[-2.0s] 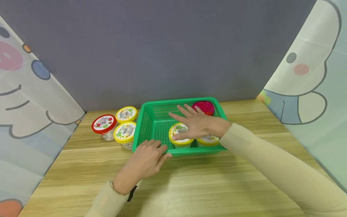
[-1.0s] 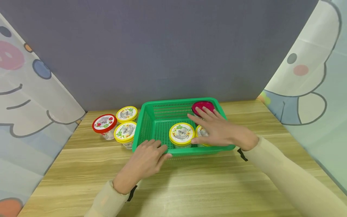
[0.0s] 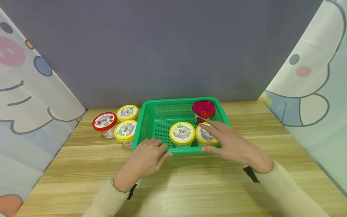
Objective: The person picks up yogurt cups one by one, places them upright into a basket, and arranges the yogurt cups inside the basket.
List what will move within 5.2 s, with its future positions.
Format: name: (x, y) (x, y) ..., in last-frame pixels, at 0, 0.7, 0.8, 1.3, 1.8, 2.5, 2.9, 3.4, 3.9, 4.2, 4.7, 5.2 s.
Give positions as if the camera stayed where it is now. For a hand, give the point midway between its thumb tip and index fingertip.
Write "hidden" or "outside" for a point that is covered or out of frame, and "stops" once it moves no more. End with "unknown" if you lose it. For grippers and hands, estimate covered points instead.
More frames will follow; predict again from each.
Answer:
left hand: (166, 157) (166, 157) (166, 157) (166, 157) (167, 156) (167, 156) (167, 156) (168, 145) (160, 139) (152, 133) (138, 127) (131, 123)
right hand: (201, 139) (206, 147) (207, 149) (212, 156) stops

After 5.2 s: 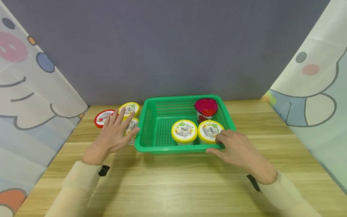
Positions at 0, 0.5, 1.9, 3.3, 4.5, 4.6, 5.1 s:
yellow-lidded yogurt cup: (129, 131) (129, 131) (129, 131) (127, 131) (122, 122) (123, 120) (127, 115)
left hand: (132, 121) (128, 119) (133, 127) (134, 128) (127, 113) (127, 112) (133, 106)

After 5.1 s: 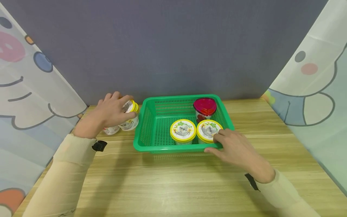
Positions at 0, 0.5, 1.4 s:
yellow-lidded yogurt cup: (125, 115) (132, 109) (147, 100)
left hand: (131, 106) (138, 101) (155, 90)

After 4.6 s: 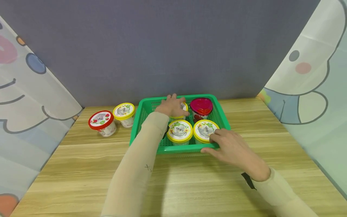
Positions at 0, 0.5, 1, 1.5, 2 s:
left hand: (187, 107) (188, 110) (190, 108) (190, 100) (182, 97)

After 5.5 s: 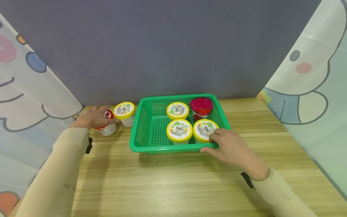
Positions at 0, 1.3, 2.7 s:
red-rimmed strawberry yogurt cup: (105, 122) (104, 122) (98, 109)
left hand: (110, 112) (109, 116) (101, 100)

